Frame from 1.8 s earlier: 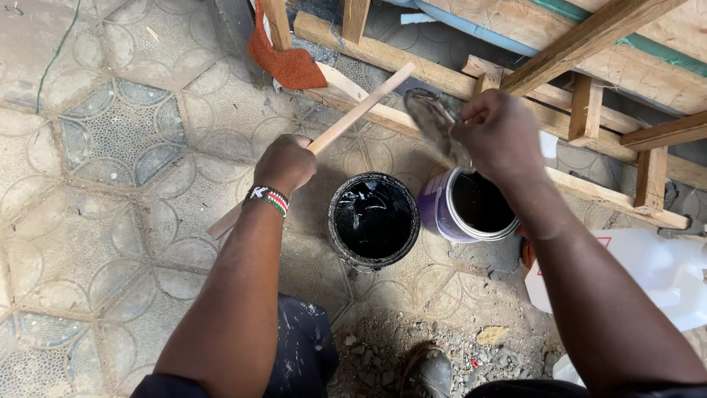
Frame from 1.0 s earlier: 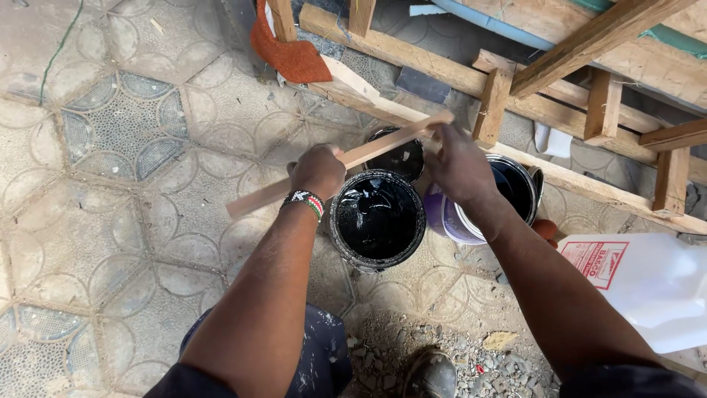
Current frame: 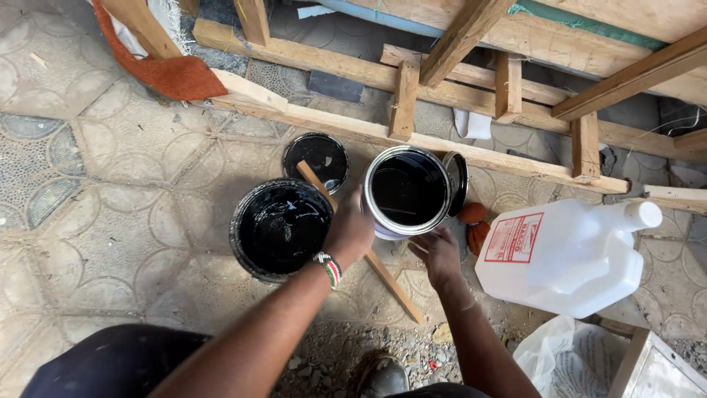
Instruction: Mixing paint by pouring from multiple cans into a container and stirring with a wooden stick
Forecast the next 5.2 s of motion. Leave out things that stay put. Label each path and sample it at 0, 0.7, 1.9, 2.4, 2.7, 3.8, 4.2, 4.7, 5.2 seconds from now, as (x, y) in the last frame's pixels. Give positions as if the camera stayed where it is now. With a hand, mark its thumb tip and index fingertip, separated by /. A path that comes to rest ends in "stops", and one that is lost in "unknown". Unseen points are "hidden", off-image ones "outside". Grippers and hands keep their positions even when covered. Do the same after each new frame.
purple-labelled paint can: (405, 193) (405, 192) (417, 203) (412, 184) (392, 190) (373, 199) (380, 196) stops
left hand: (368, 199)/(363, 185) (375, 214)/(368, 193) (236, 177)/(238, 184) (244, 209)/(259, 188) (240, 164)/(242, 177) (259, 126)/(309, 131) (254, 124)/(309, 130) (243, 117)/(307, 121) (243, 116)/(309, 123)
right hand: (418, 231)/(424, 225) (387, 235)/(386, 231) (443, 242)/(438, 233) (470, 212)/(458, 192) (461, 202)/(447, 189) (425, 186)/(412, 146) (429, 183)/(424, 144) (431, 177)/(429, 136) (436, 183)/(431, 140)

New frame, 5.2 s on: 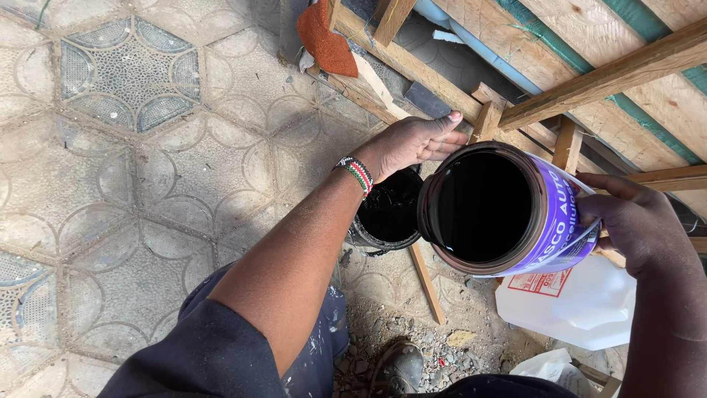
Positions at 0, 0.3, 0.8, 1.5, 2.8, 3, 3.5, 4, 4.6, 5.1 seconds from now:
purple-labelled paint can: (504, 210) (504, 210) (505, 210) (505, 208) (504, 207) (504, 207) (510, 198) (493, 194) (490, 190) (499, 201)
left hand: (457, 116)/(469, 136) (456, 115)/(469, 135) (455, 113)/(469, 135) (452, 112)/(468, 132) (450, 112)/(467, 134) (447, 109)/(467, 133) (348, 196)/(346, 202) (334, 226)/(340, 225) (324, 202)/(340, 200) (370, 165)/(362, 166)
right hand: (583, 213)/(572, 181) (585, 211)/(574, 179) (589, 215)/(574, 181) (585, 210)/(576, 178) (588, 212)/(577, 175) (588, 213)/(575, 175) (577, 221)/(568, 216) (568, 213)/(556, 192) (563, 207)/(552, 180) (577, 219)/(566, 182)

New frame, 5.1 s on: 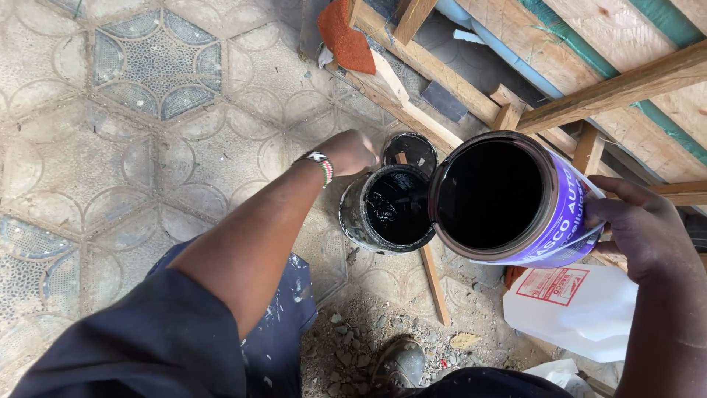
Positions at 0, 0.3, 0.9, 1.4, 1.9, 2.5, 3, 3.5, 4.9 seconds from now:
purple-labelled paint can: (511, 200) (516, 205) (520, 211) (524, 208) (526, 207) (525, 205) (519, 203) (514, 206) (487, 183)
paint-stained black mixing can: (390, 209) (390, 209) (390, 209) (390, 209) (390, 209) (390, 209) (390, 209) (390, 209) (384, 183)
left hand: (382, 158)/(375, 159) (432, 132)/(430, 134) (469, 124)/(474, 149) (469, 125)/(473, 148) (467, 122)/(472, 147) (462, 115)/(473, 141) (460, 111)/(476, 136) (355, 194)/(351, 199) (350, 201)/(350, 180)
right hand: (593, 222)/(584, 184) (596, 225)/(586, 183) (605, 227)/(600, 179) (605, 223)/(606, 174) (605, 221)/(606, 172) (608, 219)/(608, 170) (608, 219)/(598, 176) (579, 237)/(570, 218) (544, 217)/(534, 196)

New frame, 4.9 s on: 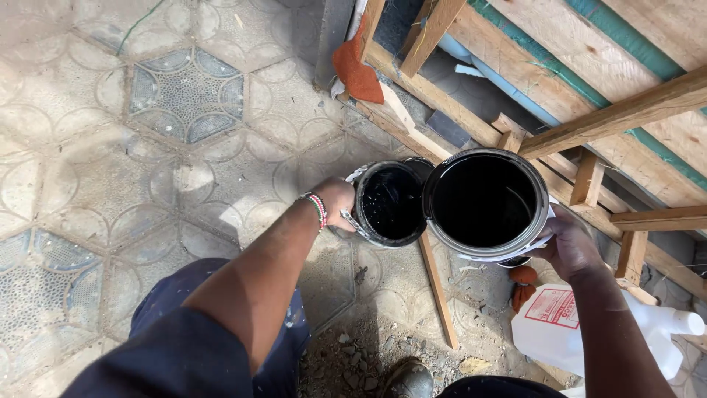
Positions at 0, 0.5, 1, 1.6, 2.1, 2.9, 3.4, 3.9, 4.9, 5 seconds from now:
purple-labelled paint can: (487, 206) (493, 212) (486, 236) (461, 265) (484, 294) (504, 298) (516, 315) (522, 314) (511, 297) (510, 288)
paint-stained black mixing can: (389, 205) (397, 184) (406, 182) (391, 184) (373, 183) stops
left hand: (357, 221)/(357, 202) (397, 175)/(375, 160) (379, 196)/(375, 165) (351, 191)/(342, 173) (444, 290)/(427, 270) (455, 302)/(448, 280) (490, 278)/(509, 274) (518, 276)/(523, 263) (505, 260)/(512, 253) (516, 248)/(524, 245)
right hand: (542, 238)/(532, 217) (555, 240)/(545, 204) (555, 250)/(540, 212) (508, 261)/(498, 255) (485, 336)/(474, 309) (480, 334)/(480, 327) outside outside (510, 344)/(511, 341) (509, 344)/(510, 339)

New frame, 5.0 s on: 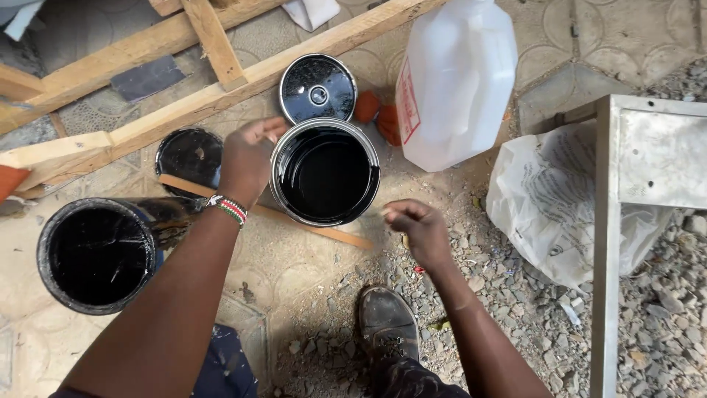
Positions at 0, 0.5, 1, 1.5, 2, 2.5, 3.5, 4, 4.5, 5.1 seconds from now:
purple-labelled paint can: (324, 174) (323, 173) (315, 176) (306, 181) (290, 186) (295, 183) (281, 189) (275, 193) (289, 187) (292, 184)
small wood chip scraper: (384, 212) (382, 155) (368, 186) (330, 202) (364, 180) (358, 161) (342, 222) (358, 146) (378, 155) (371, 184)
left hand: (274, 139)/(285, 119) (284, 160)/(279, 157) (261, 176)/(261, 194) (247, 184)/(256, 201) (254, 191)/(241, 221) (266, 194)/(259, 220) (239, 181)/(228, 211) (231, 200)/(221, 231) (261, 207)/(249, 234) (271, 199)/(255, 225)
right hand: (388, 212)/(388, 203) (384, 160)/(379, 153) (375, 196)/(369, 199) (337, 206)/(338, 201) (379, 179)/(375, 183) (365, 157)/(358, 159) (346, 226)/(348, 220) (368, 154)/(367, 144) (394, 152)/(388, 152) (367, 190)/(379, 190)

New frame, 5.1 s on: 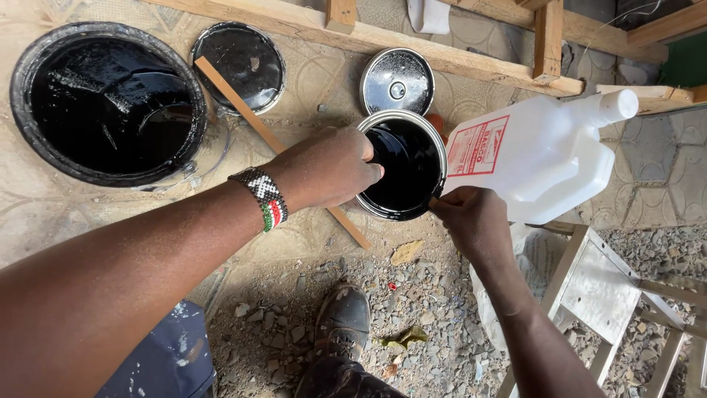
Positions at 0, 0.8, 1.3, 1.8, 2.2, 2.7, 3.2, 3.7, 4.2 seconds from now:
small wood chip scraper: (434, 200) (389, 211) (459, 161) (442, 175) (449, 186) (506, 157) (446, 186) (421, 221) (365, 228)
left hand: (380, 168)/(353, 184) (372, 174)/(347, 190) (361, 168)/(342, 186) (357, 169)/(340, 186) (362, 173)/(341, 186) (368, 179)/(337, 191) (368, 202)/(351, 221) (370, 201)/(367, 206) (353, 190)/(353, 192)
right hand: (430, 204)/(436, 209) (398, 215)/(397, 215) (461, 171)/(468, 169) (451, 185)/(448, 185) (463, 195)/(460, 197) (516, 163)/(522, 154) (450, 189)/(455, 187) (423, 228)/(427, 226) (372, 235)/(375, 233)

